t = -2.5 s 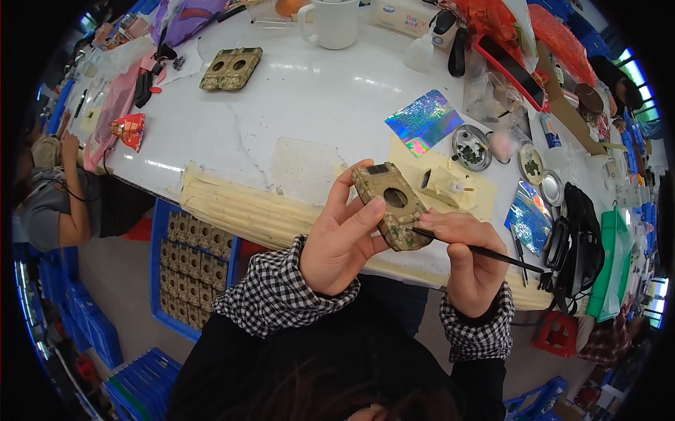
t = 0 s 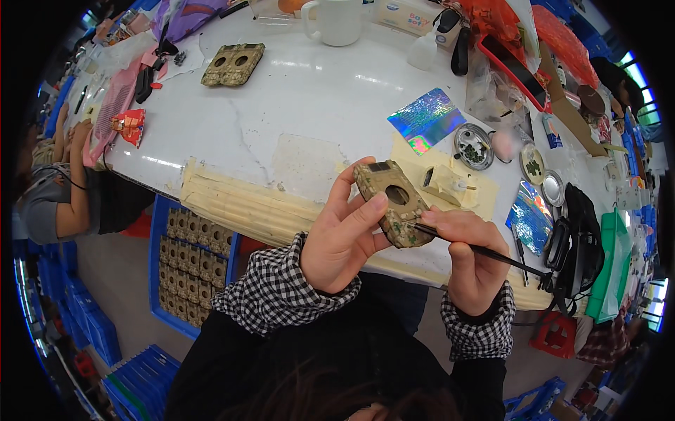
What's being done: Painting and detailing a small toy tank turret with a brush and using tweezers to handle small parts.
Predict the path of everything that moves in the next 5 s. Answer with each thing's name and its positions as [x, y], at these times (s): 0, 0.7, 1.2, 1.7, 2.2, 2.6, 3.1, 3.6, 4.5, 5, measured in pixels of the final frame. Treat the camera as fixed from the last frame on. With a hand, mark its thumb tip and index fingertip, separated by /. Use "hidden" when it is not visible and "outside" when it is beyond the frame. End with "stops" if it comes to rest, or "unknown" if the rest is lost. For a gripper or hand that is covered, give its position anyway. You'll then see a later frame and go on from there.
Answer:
black tweezers: [479, 249] [479, 249] [478, 248] [478, 247] [551, 347] hidden hidden hidden [525, 269] [482, 220]

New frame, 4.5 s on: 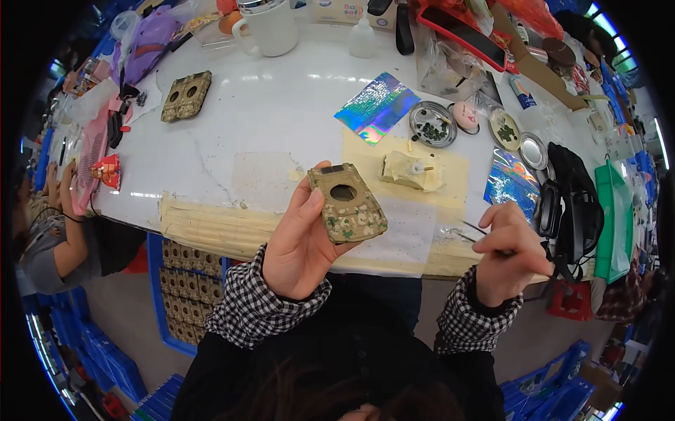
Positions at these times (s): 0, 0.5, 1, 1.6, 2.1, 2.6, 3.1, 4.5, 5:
camouflage toy tank hull: [347, 203] [356, 200] [367, 208] [368, 214] [364, 212] [360, 210] [347, 199] [364, 210] [368, 210]
black tweezers: [500, 248] [450, 200] [459, 236] [438, 229] [438, 229] [480, 211] [471, 213] [461, 221] [437, 219]
thin glue applicator needle: hidden [422, 167] [407, 216] [387, 212] [386, 211] [430, 177] [434, 172] [408, 202] [386, 210]
left hand: [309, 190]/[332, 164] [324, 187]/[348, 169] [336, 194]/[359, 178] [339, 197]/[358, 176] unknown
right hand: [534, 261]/[480, 246] [430, 173]/[437, 162] [419, 211]/[426, 199] [393, 212]/[398, 209] [393, 214]/[398, 210] [453, 173]/[453, 173] [445, 179]/[456, 173] [426, 193]/[421, 187] [401, 198]/[398, 197]

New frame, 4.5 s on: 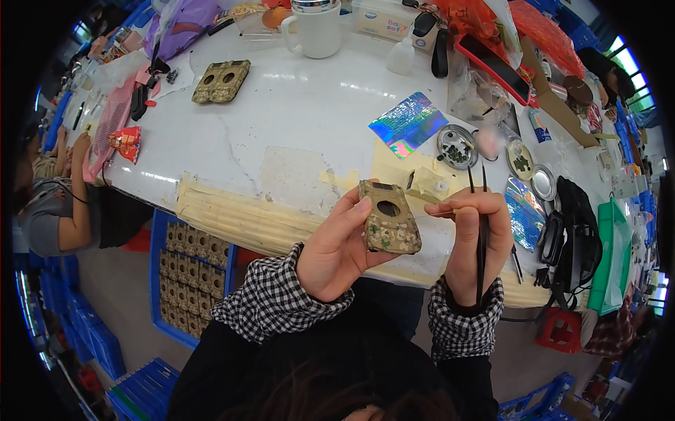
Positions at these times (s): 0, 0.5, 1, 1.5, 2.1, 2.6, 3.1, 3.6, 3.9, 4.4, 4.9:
camouflage toy tank hull: [390, 218] [394, 218] [392, 219] [369, 205] [361, 202] [369, 209] [371, 208] [372, 206] [373, 206] [396, 226] [399, 229]
black tweezers: [481, 237] [460, 233] [459, 234] [471, 216] [473, 275] [453, 275] [442, 282] [442, 280] [450, 277] [485, 264] [471, 259]
thin glue applicator needle: [439, 215] [418, 220] [417, 221] [452, 184] [445, 188] stops
left hand: [360, 198]/[386, 185] [365, 197]/[390, 189] [362, 197]/[390, 189] [330, 186]/[364, 172] [318, 183]/[356, 168] [326, 190]/[363, 175] [331, 188]/[365, 175] [332, 188]/[366, 175] [333, 187]/[368, 174] [368, 203]/[396, 194] [372, 208]/[398, 202]
right hand: [453, 209]/[449, 203] [431, 211]/[427, 209] [434, 210]/[429, 208] [460, 184]/[468, 181] [444, 273]/[454, 249] [425, 274]/[427, 268] [413, 275]/[417, 272] [413, 274]/[416, 271] [426, 272]/[428, 269] [452, 259]/[455, 249] [436, 254]/[437, 244]

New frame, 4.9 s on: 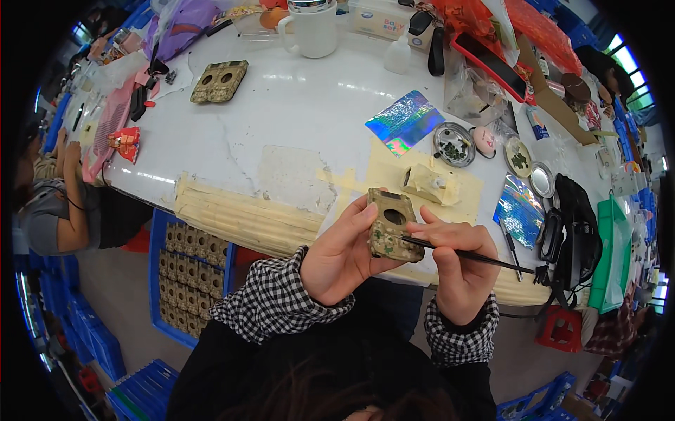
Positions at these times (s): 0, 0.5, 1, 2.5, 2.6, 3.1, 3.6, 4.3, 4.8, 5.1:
camouflage toy tank hull: [395, 225] [394, 225] [395, 225] hidden [390, 219] [393, 222] [392, 224] [353, 198] [358, 195] [364, 203]
black tweezers: [468, 255] [466, 254] [466, 255] [462, 211] [465, 213] [469, 241] [465, 241] [463, 206] [464, 274] [464, 281]
thin glue applicator needle: [442, 185] [442, 185] [442, 185] [441, 183] [444, 183] [429, 227] [426, 228] [441, 182] stops
right hand: [432, 250]/[433, 239] [428, 250]/[429, 239] [427, 251]/[429, 240] [448, 191]/[454, 181] [451, 191]/[459, 182] [443, 226]/[442, 219] [440, 225]/[439, 221] [450, 185]/[458, 178] [447, 268]/[458, 245] [443, 277]/[442, 271]

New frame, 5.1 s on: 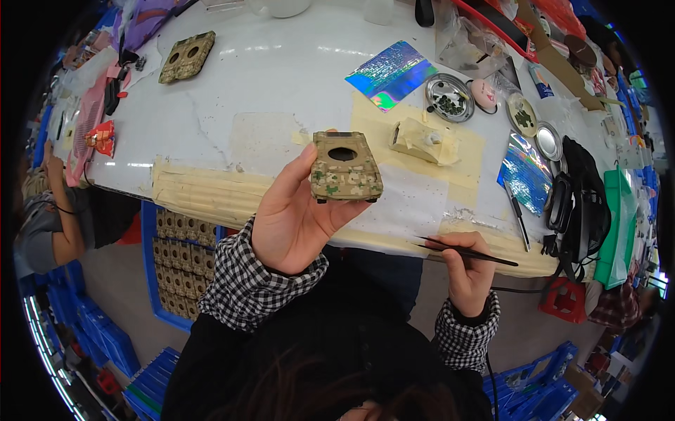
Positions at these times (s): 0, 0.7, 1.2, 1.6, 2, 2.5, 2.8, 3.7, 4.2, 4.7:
camouflage toy tank hull: [346, 166] [354, 170] [354, 168] [352, 169] [353, 171] hidden hidden [354, 175] [373, 184] [379, 188]
black tweezers: [467, 253] [460, 243] [457, 237] [459, 236] [473, 233] [457, 230] [457, 230] [460, 230] [497, 237] [474, 233]
right hand: [444, 248]/[442, 241] [431, 241]/[429, 236] [429, 237]/[426, 233] [431, 236]/[429, 232] [445, 231]/[442, 226] [430, 231]/[427, 230] [430, 232]/[427, 230] [436, 231]/[432, 229] [469, 235]/[470, 218] [421, 224]/[425, 209]

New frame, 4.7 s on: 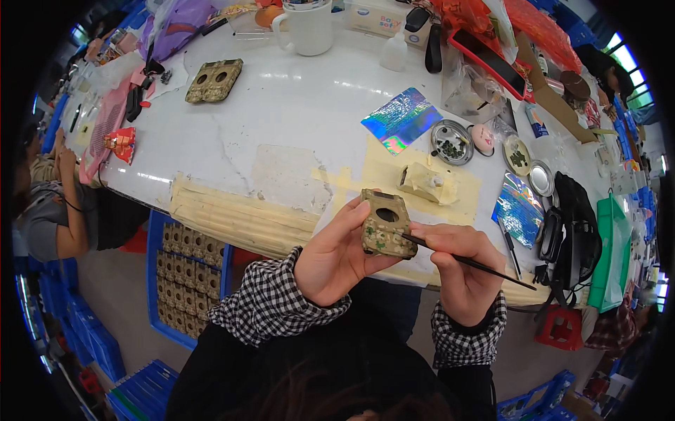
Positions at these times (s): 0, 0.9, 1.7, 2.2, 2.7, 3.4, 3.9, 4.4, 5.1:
black tweezers: [468, 261] [467, 257] [467, 256] [483, 250] [498, 244] [462, 210] [464, 207] [470, 212] [470, 240]
thin glue applicator needle: [439, 183] [439, 183] [439, 183] [439, 183] [439, 183] [440, 180] [441, 180] [445, 181] [427, 224]

